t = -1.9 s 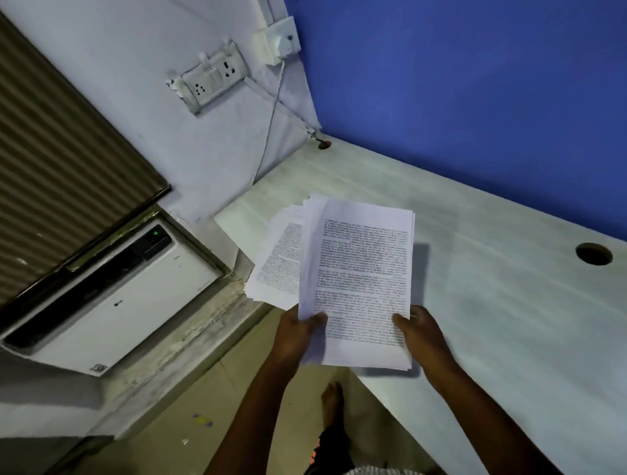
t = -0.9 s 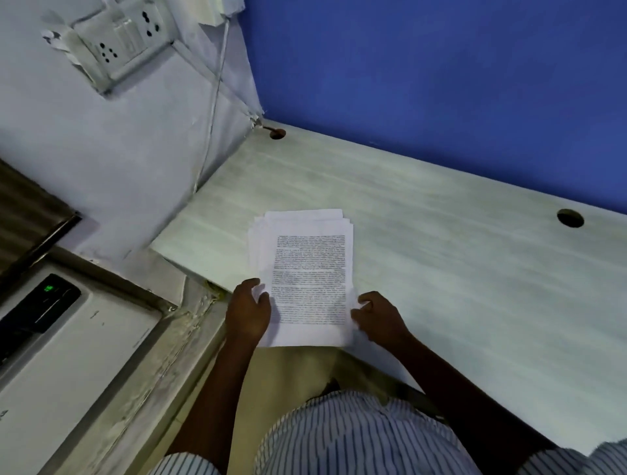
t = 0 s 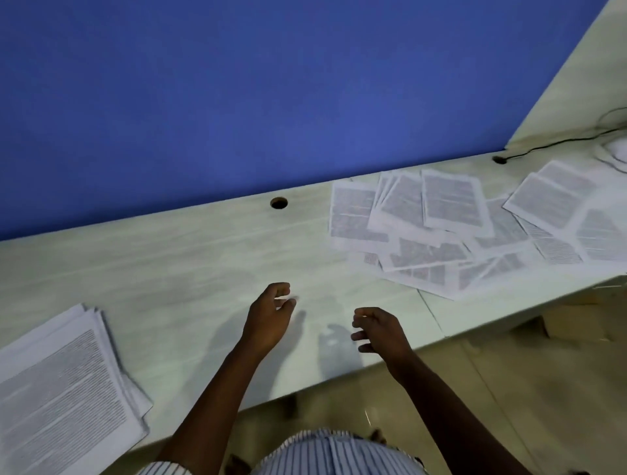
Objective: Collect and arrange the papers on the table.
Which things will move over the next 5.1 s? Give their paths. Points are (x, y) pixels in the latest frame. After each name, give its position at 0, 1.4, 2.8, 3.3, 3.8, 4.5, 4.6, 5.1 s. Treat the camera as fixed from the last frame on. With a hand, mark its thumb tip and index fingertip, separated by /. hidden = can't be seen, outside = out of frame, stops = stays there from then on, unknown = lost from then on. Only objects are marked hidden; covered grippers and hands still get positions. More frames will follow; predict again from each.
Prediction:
sheaf of printed papers: (431, 204) (431, 204) (433, 205) (435, 207) (438, 208) (457, 242) (456, 244) (455, 239)
left hand: (292, 300)/(291, 287) (382, 222)/(375, 218) (404, 207)/(383, 208) (418, 217)/(418, 215) (422, 228)/(414, 223) (439, 244)/(438, 236) (449, 236)/(444, 234) (441, 240)/(432, 236)
right hand: (358, 321)/(354, 317) (454, 220)/(466, 223) (457, 226)/(479, 217) (465, 218)/(480, 219) (505, 239)/(507, 238) (498, 229)/(507, 229) (494, 228)/(497, 227) (512, 233)/(511, 242)

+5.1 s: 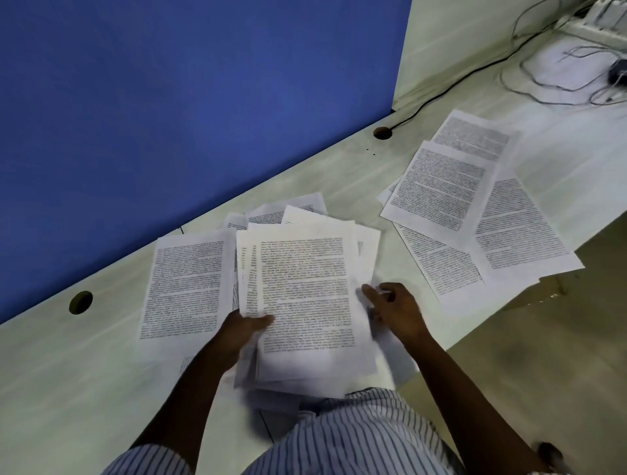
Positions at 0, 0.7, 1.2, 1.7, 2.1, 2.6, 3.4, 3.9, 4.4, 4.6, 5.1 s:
sheaf of printed papers: (304, 302) (316, 311) (290, 300) (286, 297) (271, 283) (329, 275) (338, 270) (342, 263) (348, 277) (277, 314) outside
left hand: (275, 320)/(272, 307) (237, 330)/(198, 327) (237, 327)/(195, 322) (210, 319)/(204, 319) (312, 323)/(299, 331) (264, 300)/(221, 291) (294, 293)/(247, 289) (263, 283)/(262, 276) (223, 294)/(222, 284) (226, 347)/(225, 336) outside
right hand: (365, 286)/(375, 289) (348, 306)/(349, 301) (318, 291)/(324, 287) (315, 290)/(316, 285) (297, 290)/(300, 286) (363, 275)/(364, 271) (366, 274)/(370, 269) (374, 271)/(372, 266) (371, 287)/(371, 285) (322, 315)/(321, 300) (218, 390)/(217, 386)

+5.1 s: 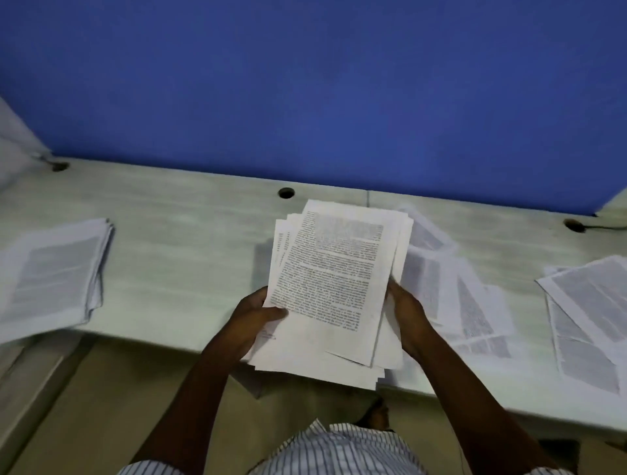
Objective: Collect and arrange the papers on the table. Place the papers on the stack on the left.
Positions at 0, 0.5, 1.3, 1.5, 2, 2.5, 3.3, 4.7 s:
thick stack of printed papers: (51, 279) (51, 279) (51, 279) (51, 279) (51, 279) (45, 284) (36, 290) (243, 216)
sheaf of printed papers: (329, 289) (211, 310) (64, 219) (58, 228) (85, 267) (18, 282) hidden hidden
left hand: (287, 314)/(291, 291) (172, 341)/(177, 328) (49, 234)/(26, 231) (40, 243)/(27, 232) (46, 256)/(62, 251) outside outside/(6, 299) (220, 234)/(214, 219)
right hand: (383, 277)/(374, 278) (249, 304)/(244, 290) (163, 192)/(156, 202) (150, 209)/(164, 204) (112, 243)/(122, 251) (56, 271)/(71, 256) (61, 300)/(97, 286) (253, 237)/(266, 222)

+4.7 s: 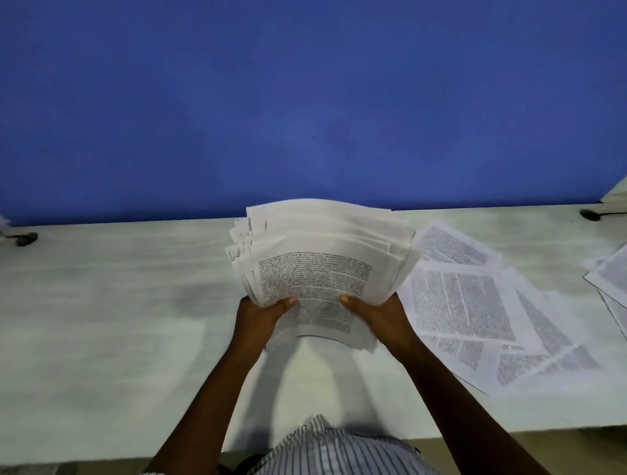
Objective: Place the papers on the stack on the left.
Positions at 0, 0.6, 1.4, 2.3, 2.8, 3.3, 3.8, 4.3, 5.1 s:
thick stack of printed papers: (318, 274) (291, 288) (260, 187) (261, 273) (291, 328) (303, 282) (316, 294) (319, 323) (308, 346)
left hand: (296, 300)/(282, 283) (263, 287)/(260, 274) (187, 168)/(218, 167) (213, 228)/(232, 220) (258, 292)/(273, 290) (272, 284)/(256, 272) (305, 311)/(276, 277) (290, 322)/(262, 290) (271, 360)/(269, 359)
right hand: (343, 299)/(350, 277) (325, 275)/(325, 266) (349, 219)/(338, 214) (354, 247)/(326, 250) (330, 281)/(320, 276) (328, 294)/(341, 283) (337, 311)/(351, 286) (350, 317)/(367, 294) (328, 355)/(339, 355)

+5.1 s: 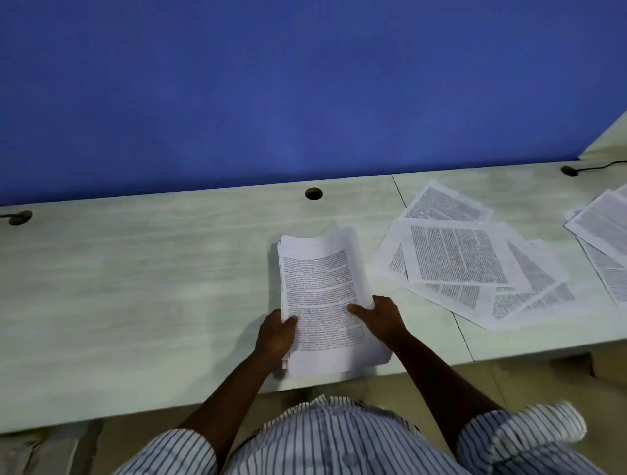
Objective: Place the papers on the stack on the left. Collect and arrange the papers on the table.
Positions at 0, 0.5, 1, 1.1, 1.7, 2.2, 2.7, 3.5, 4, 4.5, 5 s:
loose bunch of printed sheets: (460, 257) (460, 257) (460, 257) (460, 257) (460, 257) (460, 257) (459, 251) (471, 246) (467, 248) (468, 241) (474, 234)
left hand: (295, 314)/(292, 314) (307, 329)/(294, 330) (321, 313)/(309, 303) (334, 316)/(322, 308) (436, 311)/(420, 304) (439, 263)/(402, 255) (429, 257)/(403, 245) (432, 245)/(399, 232) (432, 236)/(391, 228) (413, 226)/(408, 229) (425, 214)/(427, 213)
right hand: (347, 306)/(356, 307) (358, 333)/(378, 323) (404, 334)/(410, 331) (417, 332)/(420, 327) (508, 315)/(507, 312) (496, 274)/(507, 265) (489, 282)/(499, 266) (494, 227)/(485, 219) (497, 228)/(491, 223) (499, 224)/(492, 217) (502, 230)/(490, 222)

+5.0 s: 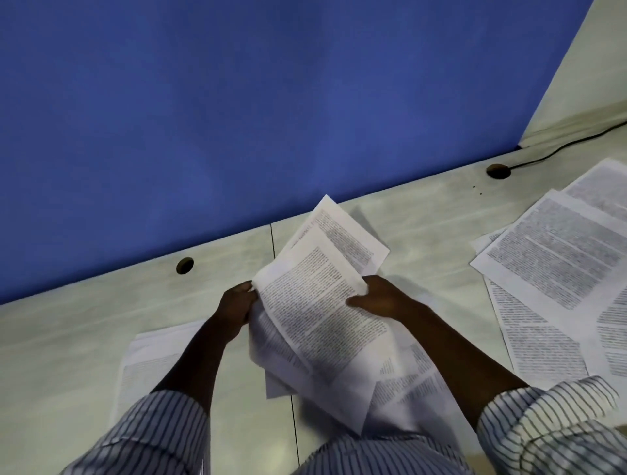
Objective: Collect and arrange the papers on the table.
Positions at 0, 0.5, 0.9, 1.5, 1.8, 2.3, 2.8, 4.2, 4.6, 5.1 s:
loose bunch of printed sheets: (318, 309) (347, 314) (332, 342) (333, 375) (350, 315) (339, 368) (448, 298) (421, 423) (390, 379) (334, 306)
left hand: (261, 292)/(267, 287) (250, 321)/(256, 316) (258, 334)/(267, 330) (259, 364)/(267, 354) (252, 371)/(260, 362) (269, 342)/(281, 333) (353, 357)/(332, 323) (370, 396)/(364, 396) (332, 356)/(334, 348) (299, 311)/(296, 289)
right hand: (348, 301)/(345, 286) (396, 310)/(392, 305) (375, 311)/(372, 306) (355, 363)/(345, 335) (379, 313)/(380, 304) (347, 316)/(339, 306) (494, 313)/(500, 310) (428, 468)/(440, 461) (412, 428)/(414, 416) (354, 338)/(367, 317)

